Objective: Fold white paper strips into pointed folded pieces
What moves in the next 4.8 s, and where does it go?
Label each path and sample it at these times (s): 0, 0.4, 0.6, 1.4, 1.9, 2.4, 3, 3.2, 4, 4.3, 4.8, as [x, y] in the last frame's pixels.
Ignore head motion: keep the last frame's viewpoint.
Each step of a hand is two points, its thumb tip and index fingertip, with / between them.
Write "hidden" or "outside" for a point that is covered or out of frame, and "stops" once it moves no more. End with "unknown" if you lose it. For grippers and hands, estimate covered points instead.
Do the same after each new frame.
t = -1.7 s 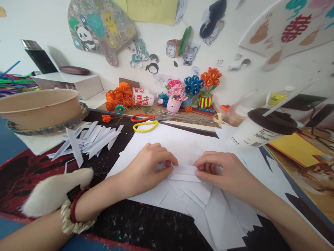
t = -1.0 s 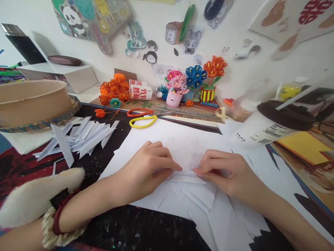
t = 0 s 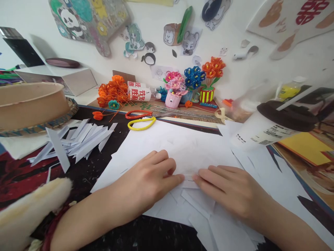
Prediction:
left hand: [174, 177]/[186, 181] [172, 179]/[183, 182] [166, 177]/[182, 180] [164, 176]/[184, 179] [167, 177]/[180, 178] [163, 176]/[176, 178] [164, 179]/[173, 179] [165, 179]/[173, 180] [166, 175]/[166, 185] [162, 177]/[165, 186] [177, 181]/[177, 174]
right hand: [207, 183]/[200, 190] [207, 178]/[201, 189] [206, 175]/[201, 185] [213, 175]/[198, 180] [224, 179]/[196, 179] [223, 177]/[196, 179] [223, 175]/[195, 178] [223, 176]/[195, 178] [222, 176]/[196, 178] [205, 173]/[201, 186] [209, 176]/[195, 179]

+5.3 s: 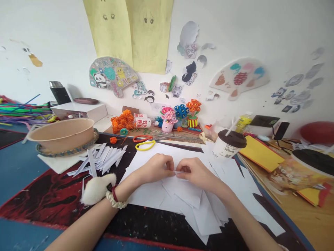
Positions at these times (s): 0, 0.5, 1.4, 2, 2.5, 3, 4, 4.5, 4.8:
narrow folded white paper strip: [177, 172] [178, 173] [181, 177] [181, 176] [179, 179] [181, 167] stops
left hand: [173, 174]/[173, 174] [170, 173]/[173, 175] [174, 175]/[177, 177] [176, 176]/[174, 180] [171, 174]/[169, 179] [175, 167]/[174, 171] [176, 166]/[175, 167] [177, 167]/[175, 170] [178, 166]/[175, 170]
right hand: [178, 176]/[178, 177] [184, 175]/[178, 175] [186, 180]/[183, 177] [187, 176]/[187, 182] [185, 183]/[184, 184] [185, 166]/[185, 172] [182, 167]/[182, 170] [185, 165]/[183, 171] [192, 160]/[189, 165]

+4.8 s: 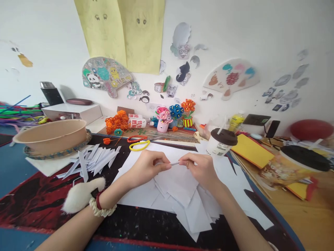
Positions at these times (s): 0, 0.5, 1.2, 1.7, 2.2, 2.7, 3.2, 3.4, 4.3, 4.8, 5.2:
narrow folded white paper strip: [174, 164] [139, 167] [77, 173] stops
white rectangular paper piece: hidden hidden hidden hidden [172, 147] [171, 147] [173, 149] [172, 149] [175, 150] [173, 158] [172, 158]
right hand: [185, 158]/[182, 164] [188, 152]/[188, 151] [189, 152]/[189, 152] [195, 151]/[194, 156] [177, 144]/[174, 145] [171, 147]/[170, 154] [173, 148]/[170, 148] [174, 146]/[168, 150] [178, 142]/[171, 142] [176, 143]/[170, 143] [177, 145]/[175, 145]

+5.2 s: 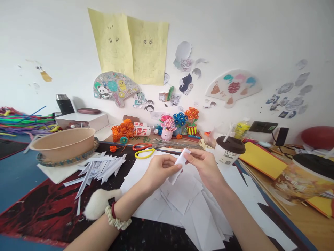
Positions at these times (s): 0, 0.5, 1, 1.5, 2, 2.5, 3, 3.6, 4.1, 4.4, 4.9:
white rectangular paper piece: [179, 166] [182, 169] [183, 170] [183, 170] [183, 170] [182, 170] [186, 167] [188, 164] [185, 167] [182, 169] [181, 173]
left hand: [186, 166]/[183, 168] [188, 168]/[185, 171] [189, 168]/[186, 172] [190, 169]/[186, 173] [188, 170]/[184, 173] [189, 170]/[183, 173] [192, 177]/[183, 177] [196, 180]/[190, 175] [191, 173]/[187, 181] [187, 166]/[180, 177] [184, 162]/[177, 174]
right hand: [184, 152]/[181, 152] [184, 152]/[184, 158] [185, 153]/[187, 161] [185, 153]/[186, 161] [186, 152]/[187, 160] [185, 153]/[187, 160] [189, 150]/[190, 157] [191, 149]/[192, 155] [188, 151]/[188, 157] [186, 152]/[188, 159] [183, 154]/[184, 160]

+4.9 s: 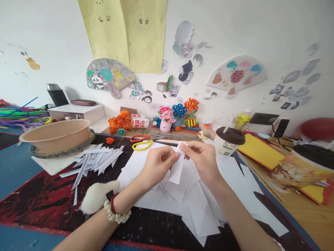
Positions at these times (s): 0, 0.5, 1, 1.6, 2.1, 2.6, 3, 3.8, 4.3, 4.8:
white rectangular paper piece: [177, 164] [177, 166] [175, 167] [179, 174] [181, 178] [180, 171] [181, 169] [188, 154] [178, 176] [180, 178]
left hand: [181, 153]/[174, 165] [181, 152]/[174, 165] [179, 149]/[176, 160] [176, 149]/[169, 160] [173, 152]/[168, 162] [177, 153]/[172, 164] [179, 154]/[172, 166] [176, 151]/[177, 163] [179, 162]/[171, 170] [183, 173]/[172, 177]
right hand: [181, 145]/[181, 152] [179, 147]/[181, 154] [179, 148]/[180, 156] [176, 151]/[181, 161] [174, 154]/[180, 165] [177, 149]/[185, 159] [179, 146]/[179, 148] [192, 137]/[194, 146] [177, 151]/[179, 156] [174, 164]/[172, 170]

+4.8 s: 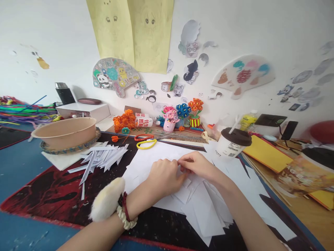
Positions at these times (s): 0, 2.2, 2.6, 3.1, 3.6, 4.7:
white rectangular paper piece: [184, 178] [179, 161] [180, 151] [177, 152] [176, 156] [179, 158]
right hand: [178, 163]/[176, 170] [177, 150]/[178, 156] [178, 147]/[182, 156] [175, 150]/[179, 154] [172, 156]/[178, 157] [178, 150]/[173, 147]

